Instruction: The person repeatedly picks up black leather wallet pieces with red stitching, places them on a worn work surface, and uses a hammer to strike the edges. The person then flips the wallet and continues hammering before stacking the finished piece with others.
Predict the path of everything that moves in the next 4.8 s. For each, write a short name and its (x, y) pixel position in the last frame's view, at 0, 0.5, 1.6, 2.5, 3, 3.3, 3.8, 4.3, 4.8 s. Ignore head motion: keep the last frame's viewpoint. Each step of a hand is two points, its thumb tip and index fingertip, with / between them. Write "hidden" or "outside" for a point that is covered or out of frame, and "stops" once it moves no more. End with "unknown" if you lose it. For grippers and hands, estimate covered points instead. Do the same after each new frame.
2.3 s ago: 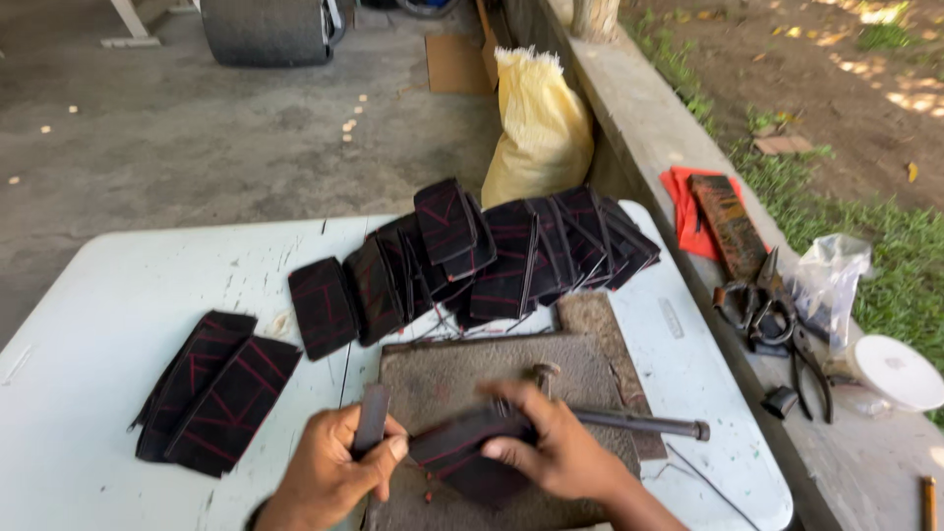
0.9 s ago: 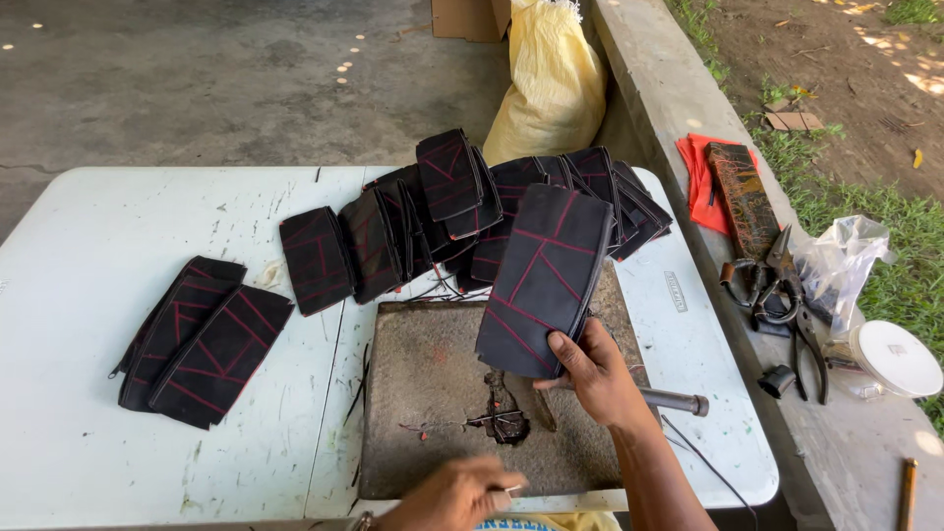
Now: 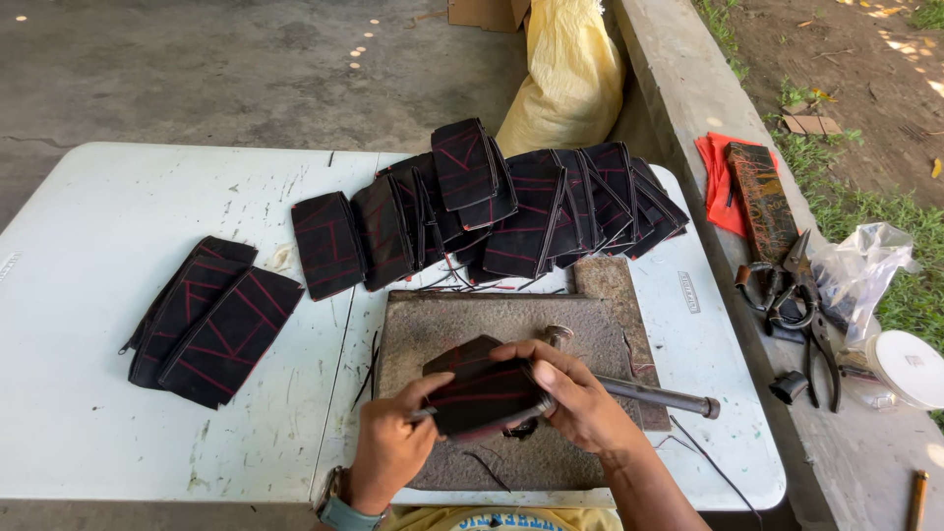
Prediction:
black wallet with red stitching: (484, 392) (474, 313) (474, 292) stops
metal claw hammer: (619, 388) (619, 388) (590, 373) (564, 334) (481, 342) (667, 245) (494, 332) (489, 333) (486, 334)
small flat metal chisel: (420, 414) (377, 374) (412, 336) (420, 339) (414, 340) (422, 343) (421, 336) (399, 327) (411, 329)
left hand: (443, 403)/(442, 372) (382, 356)/(396, 349) (419, 339)/(420, 336) (429, 347)/(427, 341) (428, 349)/(421, 345) (430, 352)/(421, 351) (420, 342)/(411, 342) (417, 331)/(412, 335) (426, 336)/(419, 347)
right hand: (536, 369)/(502, 349) (485, 318)/(502, 290) (582, 388)/(597, 366) (570, 363)/(575, 353) (481, 332)/(474, 310) (562, 268)/(568, 256) (514, 322)/(487, 302) stops

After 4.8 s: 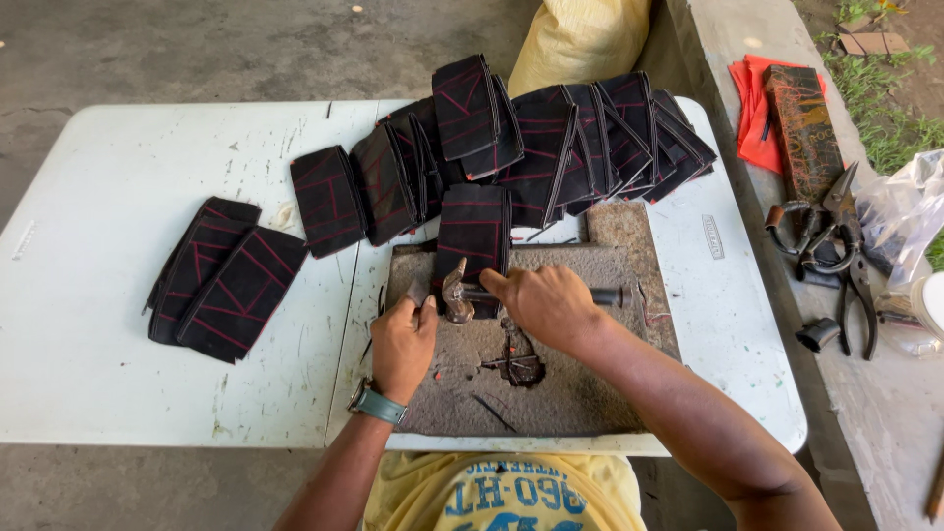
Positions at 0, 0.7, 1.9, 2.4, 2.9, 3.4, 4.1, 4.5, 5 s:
black wallet with red stitching: (474, 245) (474, 245) (461, 275) (553, 194) (544, 210) (502, 321) (243, 298) (243, 313) (243, 313)
black wallet with red stitching: (465, 106) (465, 106) (465, 106) (465, 106) (465, 106) (465, 106) (465, 106) (462, 118) (513, 190)
metal claw hammer: (488, 296) (526, 199) (582, 351) stops
small flat metal chisel: (416, 294) (431, 306) hidden (433, 313) (432, 335) (363, 312) hidden hidden hidden
left hand: (431, 300)/(425, 311) (441, 312)/(430, 327) (434, 258)/(426, 263) (443, 309)/(448, 306) (479, 322)/(485, 320) (421, 307)/(425, 280) (217, 355)/(213, 364) (312, 371)/(309, 348) (458, 400)/(461, 380)
right hand: (516, 288)/(494, 268) (551, 226)/(554, 226) (478, 298)/(485, 277) (570, 259)/(593, 208) (566, 276)/(585, 228) (565, 337)/(555, 290) (499, 156)/(512, 140) (482, 143)/(507, 118) (589, 195)/(577, 178)

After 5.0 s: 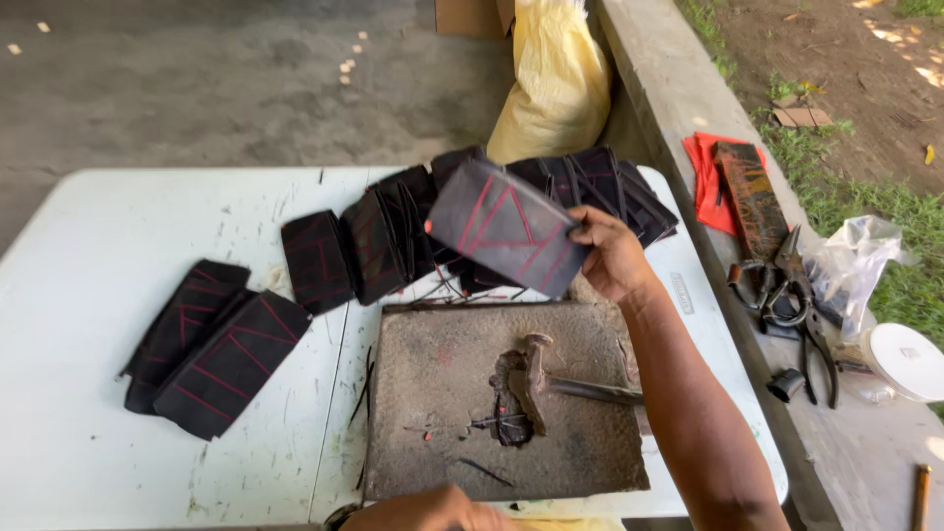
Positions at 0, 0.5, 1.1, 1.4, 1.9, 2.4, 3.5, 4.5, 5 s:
black wallet with red stitching: (504, 229) (492, 323) (484, 344) (473, 346) (497, 331) (499, 347) stops
metal claw hammer: (578, 388) (578, 388) (578, 388) (578, 388) (578, 388) (617, 393) (758, 299) (513, 339) (508, 353)
small flat metal chisel: hidden (387, 393) (385, 401) (404, 395) (399, 350) (418, 349) (431, 353) (433, 355) (382, 324)
left hand: (457, 434)/(458, 414) (404, 399)/(413, 379) (404, 402)/(398, 395) (418, 407)/(416, 396) (418, 361)/(412, 362) (429, 352)/(426, 351) (443, 360)/(434, 359) (438, 364)/(428, 368) (405, 336)/(400, 337)
right hand: (576, 234)/(564, 218) (546, 292)/(534, 270) (600, 412)/(592, 360) (514, 391)/(482, 310) (544, 382)/(530, 328) (625, 411)/(628, 382) (710, 348)/(720, 329) (515, 362)/(521, 342) (513, 375)/(517, 340)

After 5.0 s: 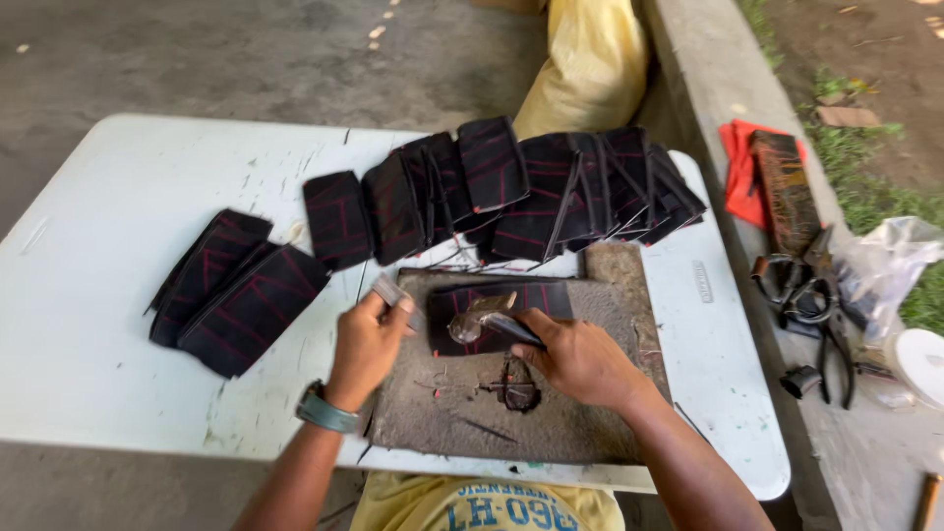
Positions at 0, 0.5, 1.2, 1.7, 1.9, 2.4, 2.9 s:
black wallet with red stitching: (499, 316) (499, 316) (499, 316) (499, 316) (499, 316) (495, 314) (485, 344)
metal claw hammer: (509, 324) (550, 305) (586, 297) (470, 329) (587, 340) (639, 392) (639, 392)
small flat metal chisel: (389, 292) (401, 328) (426, 331) (423, 352) (426, 343) (428, 339) (414, 340)
left hand: (411, 306)/(406, 307) (420, 331)/(416, 325) (437, 333)/(425, 347) (437, 340)/(426, 350) (437, 342)/(425, 354) (440, 340)/(425, 358) (433, 341)/(424, 348)
right hand: (513, 349)/(520, 316) (547, 335)/(558, 326) (584, 337)/(595, 311) (499, 341)/(501, 307) (593, 351)/(588, 318) (478, 320)/(487, 271) (482, 344)/(497, 335)

